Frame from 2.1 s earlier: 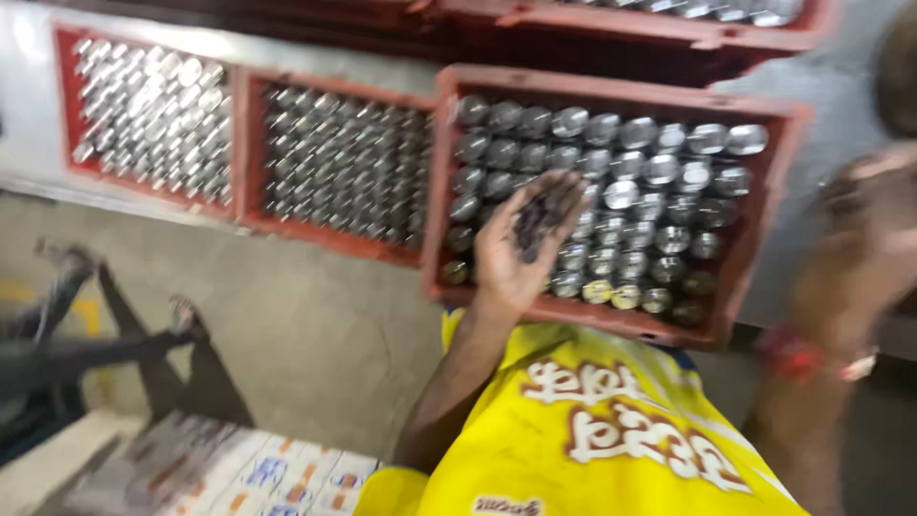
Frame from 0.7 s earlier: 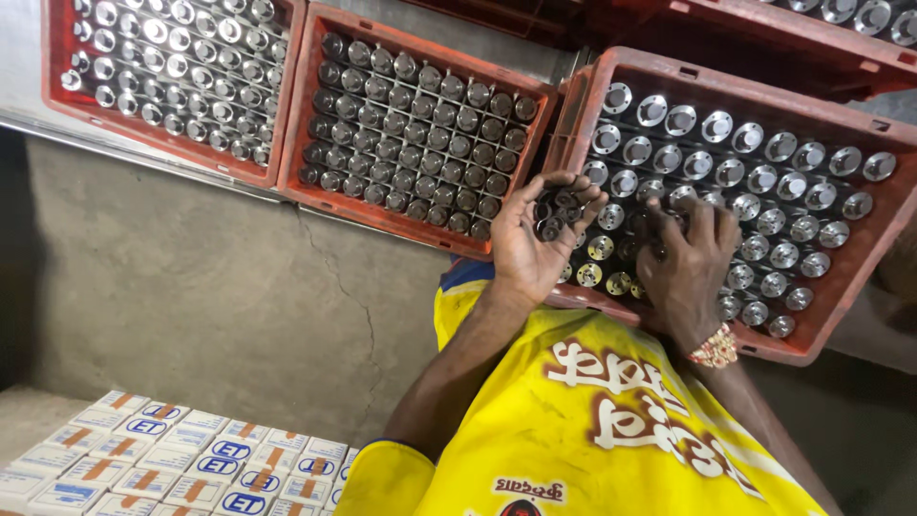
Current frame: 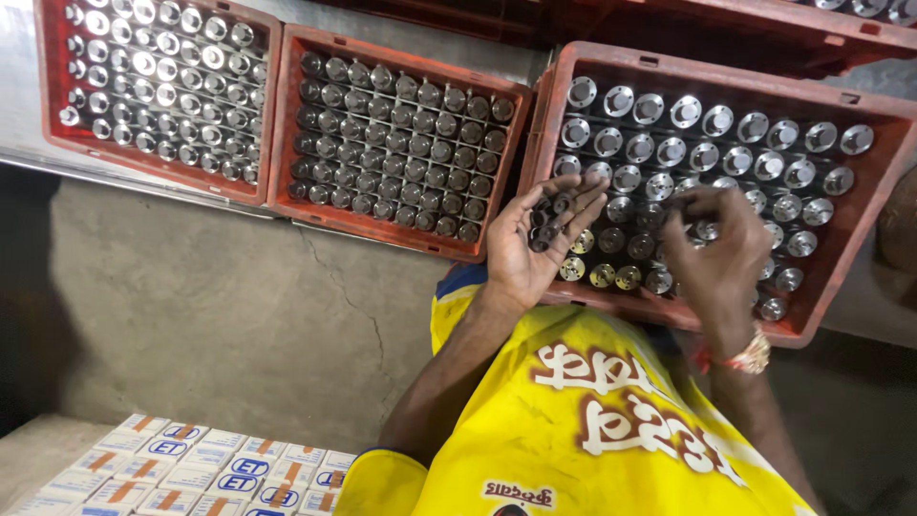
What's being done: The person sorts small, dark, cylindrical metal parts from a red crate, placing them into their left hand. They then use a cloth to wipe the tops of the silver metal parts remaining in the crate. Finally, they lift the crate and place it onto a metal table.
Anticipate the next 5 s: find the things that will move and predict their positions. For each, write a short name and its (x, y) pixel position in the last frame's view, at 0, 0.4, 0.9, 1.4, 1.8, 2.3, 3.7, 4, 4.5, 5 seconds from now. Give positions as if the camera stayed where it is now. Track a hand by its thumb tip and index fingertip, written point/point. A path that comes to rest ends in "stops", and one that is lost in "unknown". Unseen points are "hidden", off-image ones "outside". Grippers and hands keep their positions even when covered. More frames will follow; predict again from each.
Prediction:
handful of small dark metal caps: (552, 221) (550, 218) (562, 236) (563, 230) (562, 229) (566, 243) (569, 231) (573, 233) (580, 227) (581, 228)
left hand: (534, 189)/(573, 181) (534, 187)/(573, 181) (555, 195)/(603, 188) (561, 195)/(602, 194) (563, 194)/(603, 192) (572, 202)/(621, 196) (566, 192)/(607, 198) (572, 196)/(610, 203) (575, 189)/(622, 188) (584, 198)/(624, 206)
right hand: (673, 205)/(679, 200) (642, 211)/(656, 192) (591, 232)/(593, 215) (682, 174)/(700, 174) (684, 218)/(683, 199) (659, 227)/(673, 214) (717, 221)/(735, 218) (735, 211)/(752, 207) (620, 244)/(631, 224) (760, 220)/(767, 211)

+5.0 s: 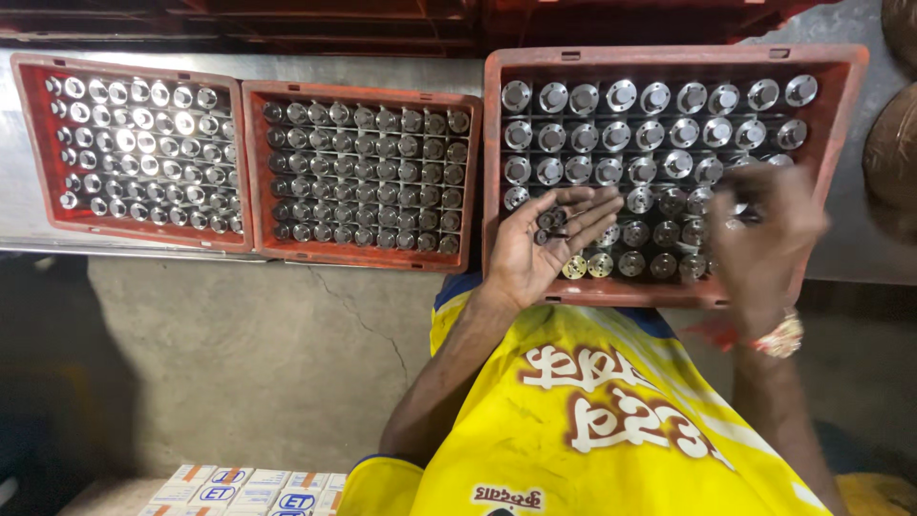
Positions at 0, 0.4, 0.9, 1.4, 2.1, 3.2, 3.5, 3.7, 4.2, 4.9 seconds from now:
handful of small dark metal caps: (552, 224) (545, 222) (547, 221) (561, 228) (555, 223) (474, 250) (473, 237) (494, 236) (491, 235) (507, 234)
left hand: (549, 194)/(588, 195) (543, 193)/(579, 194) (540, 186)/(582, 179) (560, 193)/(597, 199) (547, 189)/(595, 184) (457, 226)/(488, 204) (453, 210)/(492, 177) (474, 208)/(515, 177) (477, 206)/(514, 188) (494, 200)/(539, 183)
right hand: (724, 187)/(728, 177) (738, 184)/(743, 174) (564, 242)/(568, 216) (744, 177)/(768, 170) (692, 184)/(693, 179) (567, 225)/(557, 214) (533, 223)/(533, 214) (518, 241)/(514, 219) (598, 194)/(592, 181) (541, 235)/(522, 224)

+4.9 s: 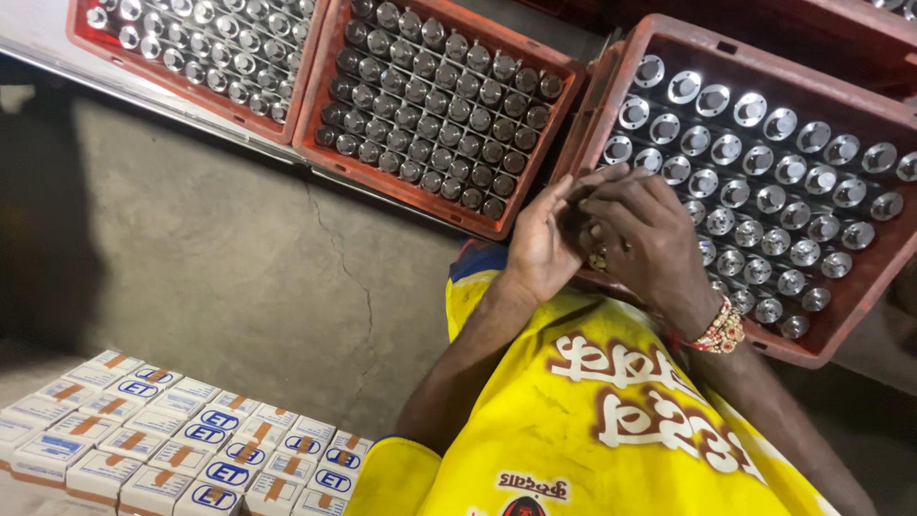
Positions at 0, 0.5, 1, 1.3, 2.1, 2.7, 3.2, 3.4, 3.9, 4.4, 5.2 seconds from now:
handful of small dark metal caps: (566, 214) (578, 217) (570, 214) (569, 204) (595, 248) (580, 233) (578, 216) (582, 217) hidden hidden hidden
left hand: (565, 175)/(619, 173) (573, 179)/(625, 182) (565, 178)/(604, 188) (565, 169)/(606, 172) (604, 202)/(656, 212) (593, 190)/(639, 208) (583, 182)/(621, 199) (587, 183)/(627, 198) (627, 205)/(675, 218) (614, 203)/(642, 214) (574, 221)/(584, 226)
right hand: (602, 226)/(591, 207) (677, 203)/(687, 199) (644, 228)/(659, 210) (661, 246)/(673, 228) (645, 253)/(663, 236) (681, 211)/(697, 213) (680, 258)/(684, 224) (711, 237)/(717, 223) (647, 253)/(659, 235) (721, 239)/(718, 228) outside

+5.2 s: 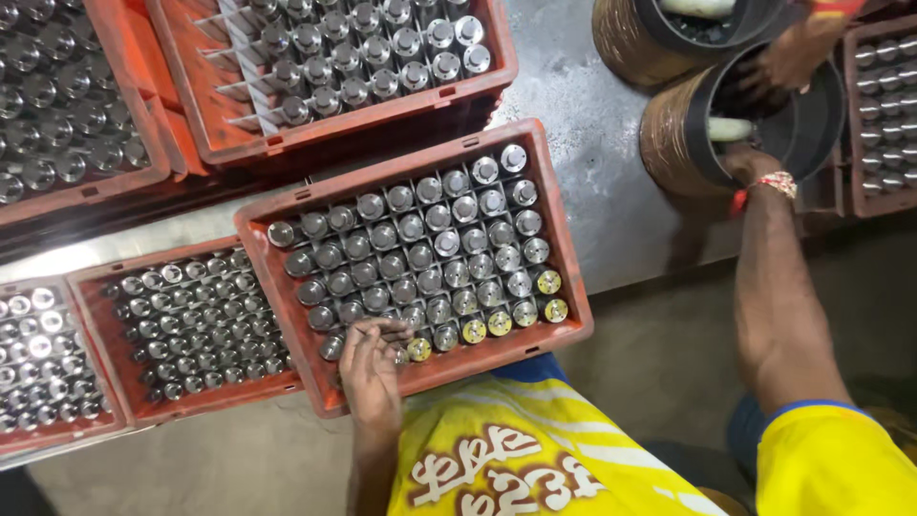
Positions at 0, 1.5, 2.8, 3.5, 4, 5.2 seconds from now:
left hand: (372, 330)/(386, 325) (358, 294)/(391, 266) (372, 275)/(395, 273) (373, 276)/(395, 275) (378, 273)/(406, 258) (388, 272)/(413, 266)
right hand: (709, 142)/(717, 146) (350, 333)/(350, 323) (505, 274)/(498, 267) (510, 264)/(506, 259) (445, 293)/(444, 282) (534, 261)/(534, 254)

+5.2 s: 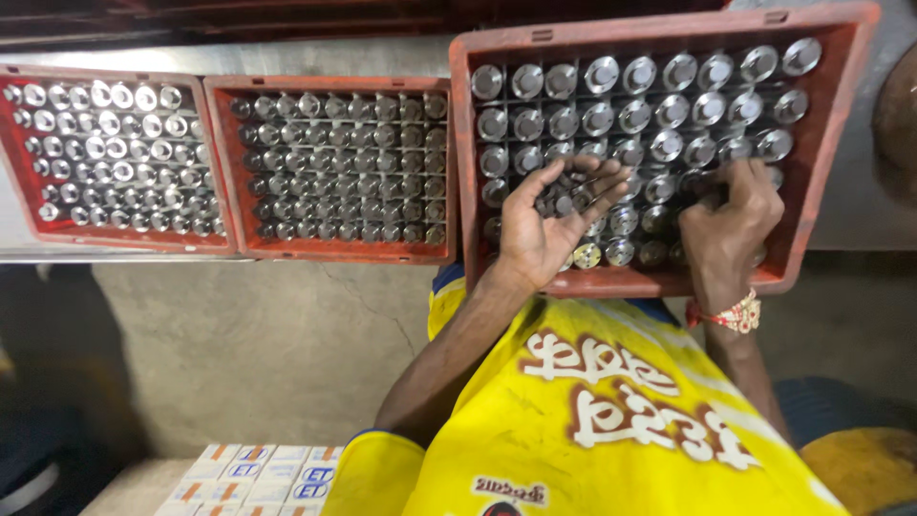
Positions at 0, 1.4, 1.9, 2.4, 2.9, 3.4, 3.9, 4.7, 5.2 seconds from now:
handful of small dark metal caps: (566, 195) (578, 212) (575, 212) (573, 223) (558, 209) (512, 227) (454, 238) (490, 231) (483, 229)
left hand: (554, 164)/(591, 165) (579, 183)/(621, 179) (575, 177)/(615, 172) (577, 180)/(627, 185) (555, 173)/(602, 170) (494, 202)/(538, 184) (433, 217)/(459, 196) (468, 207)/(508, 182) (465, 204)/(501, 184)
right hand: (711, 195)/(717, 187) (726, 190)/(734, 186) (644, 201)/(651, 178) (728, 197)/(736, 192) (748, 216)/(761, 197) (531, 257)/(537, 243) (560, 220)/(534, 202) (516, 252)/(520, 236) (576, 230)/(570, 213)

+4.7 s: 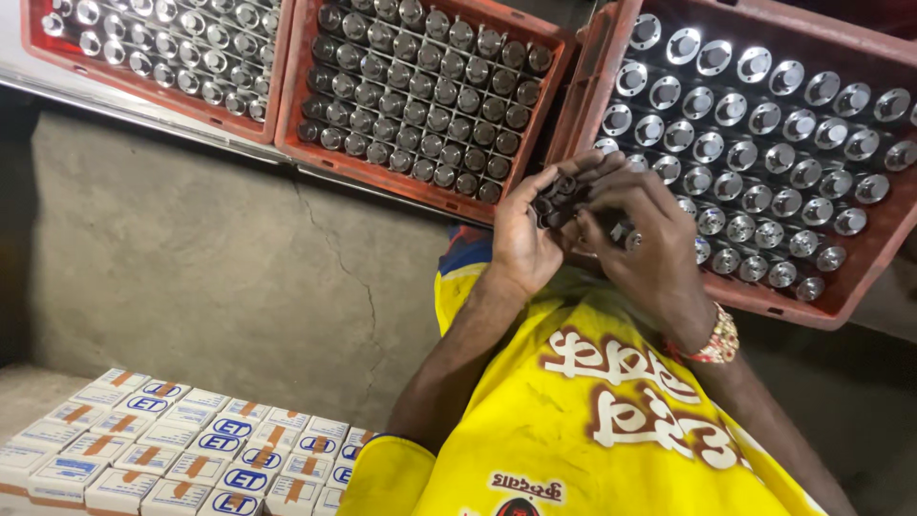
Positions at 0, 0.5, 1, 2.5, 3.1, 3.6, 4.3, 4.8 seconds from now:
handful of small dark metal caps: (559, 199) (554, 195) (565, 202) (572, 197) (599, 214) (591, 210) (592, 208) (597, 216)
left hand: (546, 169)/(595, 155) (544, 164)/(591, 153) (557, 165)/(605, 153) (575, 167)/(626, 159) (613, 177)/(665, 180) (603, 176)/(653, 178) (606, 173)/(655, 177) (617, 175)/(667, 173)
right hand: (591, 224)/(606, 207) (635, 226)/(639, 206) (603, 205)/(609, 185) (644, 232)/(644, 216) (697, 234)/(709, 221) (680, 225)/(695, 205) (669, 255)/(676, 230) (623, 227)/(634, 210)

